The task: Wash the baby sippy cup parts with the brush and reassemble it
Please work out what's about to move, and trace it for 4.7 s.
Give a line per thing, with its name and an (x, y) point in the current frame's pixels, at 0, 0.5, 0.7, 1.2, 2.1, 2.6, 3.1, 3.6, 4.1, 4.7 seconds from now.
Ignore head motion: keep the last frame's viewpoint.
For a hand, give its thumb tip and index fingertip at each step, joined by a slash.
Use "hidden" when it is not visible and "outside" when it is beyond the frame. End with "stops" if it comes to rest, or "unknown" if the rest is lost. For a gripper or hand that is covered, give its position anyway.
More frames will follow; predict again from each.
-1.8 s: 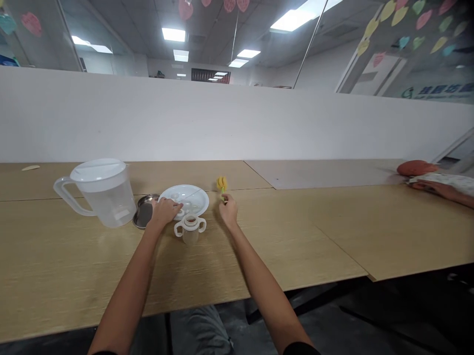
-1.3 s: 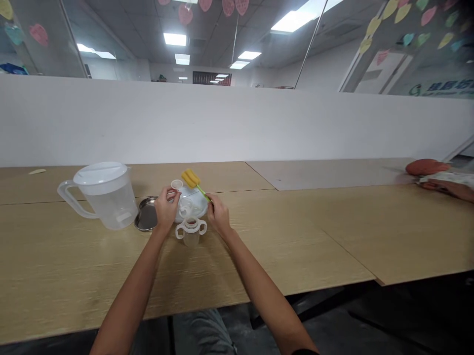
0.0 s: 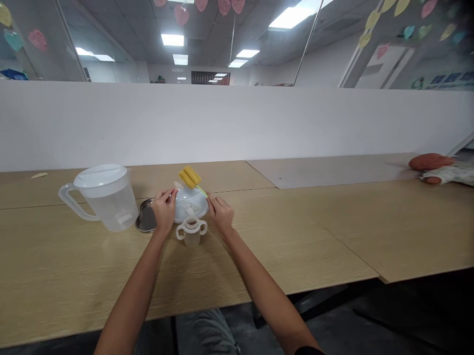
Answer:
yellow sponge brush with green handle: (195, 183) (191, 188) (201, 182) (190, 190) (197, 188) (199, 187) (199, 188) (198, 189) (189, 200) (187, 200)
clear silicone nipple: (177, 187) (175, 192) (181, 190) (177, 189) (151, 207) hidden hidden hidden hidden hidden
clear plastic cap: hidden hidden hidden hidden hidden hidden (183, 196) (167, 199) (163, 195) (172, 197)
left hand: (176, 191)/(176, 190) (179, 194)/(181, 194) (179, 193)/(180, 193) (176, 192)/(177, 190) (153, 205)/(151, 207) (178, 201)/(183, 196) (184, 201)/(183, 190) (172, 201)/(166, 193) (158, 199)/(156, 195) (177, 204)/(168, 194)
right hand: (206, 200)/(204, 194) (204, 202)/(201, 197) (210, 198)/(209, 193) (205, 202)/(202, 200) (210, 200)/(207, 203) (210, 200)/(208, 202) (210, 200)/(208, 203) (210, 202)/(208, 204) (205, 207)/(205, 212) (203, 209)/(202, 206)

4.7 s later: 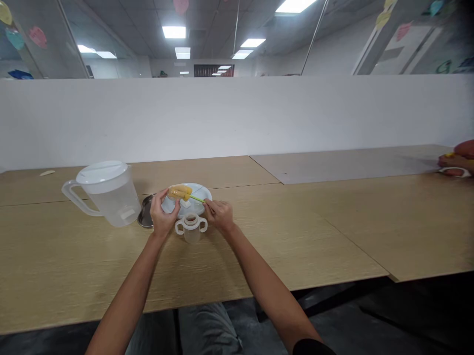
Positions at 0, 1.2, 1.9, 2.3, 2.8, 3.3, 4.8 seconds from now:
yellow sponge brush with green handle: (188, 196) (198, 188) (70, 252) (160, 197) (188, 180) (183, 188) (190, 195)
clear plastic cap: (173, 193) (154, 204) stops
left hand: (177, 200)/(168, 190) (154, 207)/(150, 195) (157, 207)/(155, 201) (159, 206)/(157, 201) (174, 201)/(176, 199) (179, 205)/(181, 205) (175, 198)/(174, 194)
right hand: (204, 205)/(203, 202) (210, 200)/(209, 201) (112, 325)/(102, 302) unknown

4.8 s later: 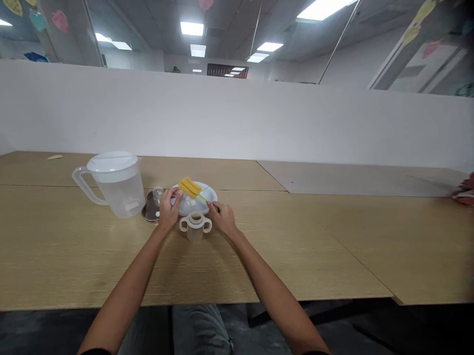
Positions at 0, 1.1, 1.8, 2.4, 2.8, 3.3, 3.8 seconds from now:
yellow sponge brush with green handle: (196, 193) (196, 194) (199, 193) (202, 190) (203, 191) (205, 198) (202, 199)
thin sippy straw with white weight: (172, 195) (176, 193) (173, 193) (152, 202) (153, 204) hidden hidden
left hand: (181, 194)/(180, 190) (180, 194)/(180, 187) (177, 190)/(175, 190) (157, 201)/(157, 192) (155, 203)/(158, 194) (184, 206)/(187, 205) (184, 207)/(187, 209)

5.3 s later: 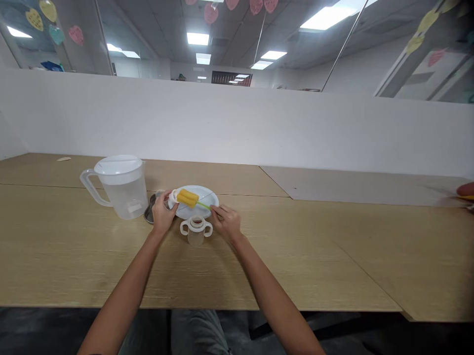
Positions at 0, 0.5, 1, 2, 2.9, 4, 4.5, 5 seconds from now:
yellow sponge brush with green handle: (196, 202) (196, 206) (203, 194) (205, 194) (208, 192) (199, 191) stops
clear sippy cup with white handles: (196, 230) (196, 230) (196, 230) (196, 230) (201, 228) (195, 211) (197, 215) (198, 217)
white screw collar ring: (173, 198) (179, 203) (174, 198) (159, 204) (156, 208) stops
left hand: (177, 202)/(172, 191) (180, 199)/(183, 199) (178, 200)/(171, 188) (160, 207)/(156, 193) (210, 229)/(208, 210) (200, 217)/(182, 200) (206, 223)/(187, 201) (207, 228)/(198, 206)
right hand: (214, 209)/(210, 208) (214, 213)/(210, 211) (218, 206)/(214, 205) (219, 205)/(217, 204) (222, 203)/(219, 203) (210, 205)/(207, 211) (215, 203)/(204, 205) (212, 207)/(202, 203)

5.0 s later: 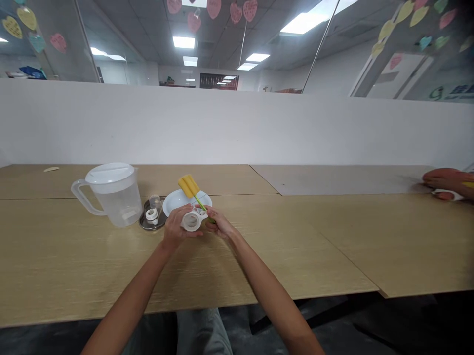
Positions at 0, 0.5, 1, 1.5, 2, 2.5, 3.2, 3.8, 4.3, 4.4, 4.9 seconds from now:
yellow sponge brush with green handle: (194, 195) (200, 190) (201, 193) (192, 204) (190, 206) (191, 212) (202, 205) (214, 200) stops
clear sippy cup with white handles: (193, 220) (197, 218) (176, 206) (164, 205) (161, 206) (176, 210) (165, 202) (170, 204) (199, 233) (198, 231) (194, 228)
left hand: (202, 230)/(192, 210) (204, 229)/(197, 207) (184, 211)/(173, 197) (175, 209)/(165, 194) (174, 209)/(170, 196) (181, 212)/(193, 206) (170, 205)/(178, 196) (182, 208)/(168, 195) (206, 242)/(199, 221) (204, 238)/(197, 218) (200, 234)/(191, 214)
right hand: (206, 210)/(196, 206) (209, 205)/(197, 204) (210, 201)/(204, 210) (208, 206)/(207, 211) (207, 209)/(210, 212) (199, 217)/(201, 214) (222, 205)/(227, 211) (224, 210)/(225, 214) (219, 212)/(221, 216) stops

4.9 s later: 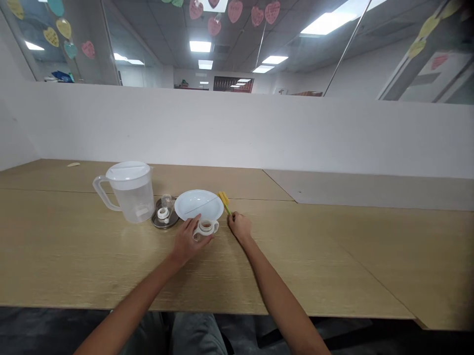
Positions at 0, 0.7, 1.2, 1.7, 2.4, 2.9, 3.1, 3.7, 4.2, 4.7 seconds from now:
clear silicone nipple: hidden hidden hidden hidden hidden hidden hidden hidden (163, 202) (171, 211)
left hand: (212, 236)/(202, 215) (165, 212)/(168, 206) (164, 213)/(166, 209) (163, 213)/(163, 206) (173, 218)/(174, 217) (175, 219)/(170, 222) (176, 219)/(173, 219) (178, 217)/(177, 218) (158, 207)/(161, 204) (167, 209)/(170, 203)
right hand: (230, 215)/(233, 219) (229, 217)/(232, 219) (235, 213)/(235, 216) (236, 214)/(236, 217) (231, 212)/(229, 211) (231, 213)/(228, 213) (230, 213)/(228, 212) (230, 213)/(228, 213) (224, 206)/(221, 205) (201, 202)/(203, 208)

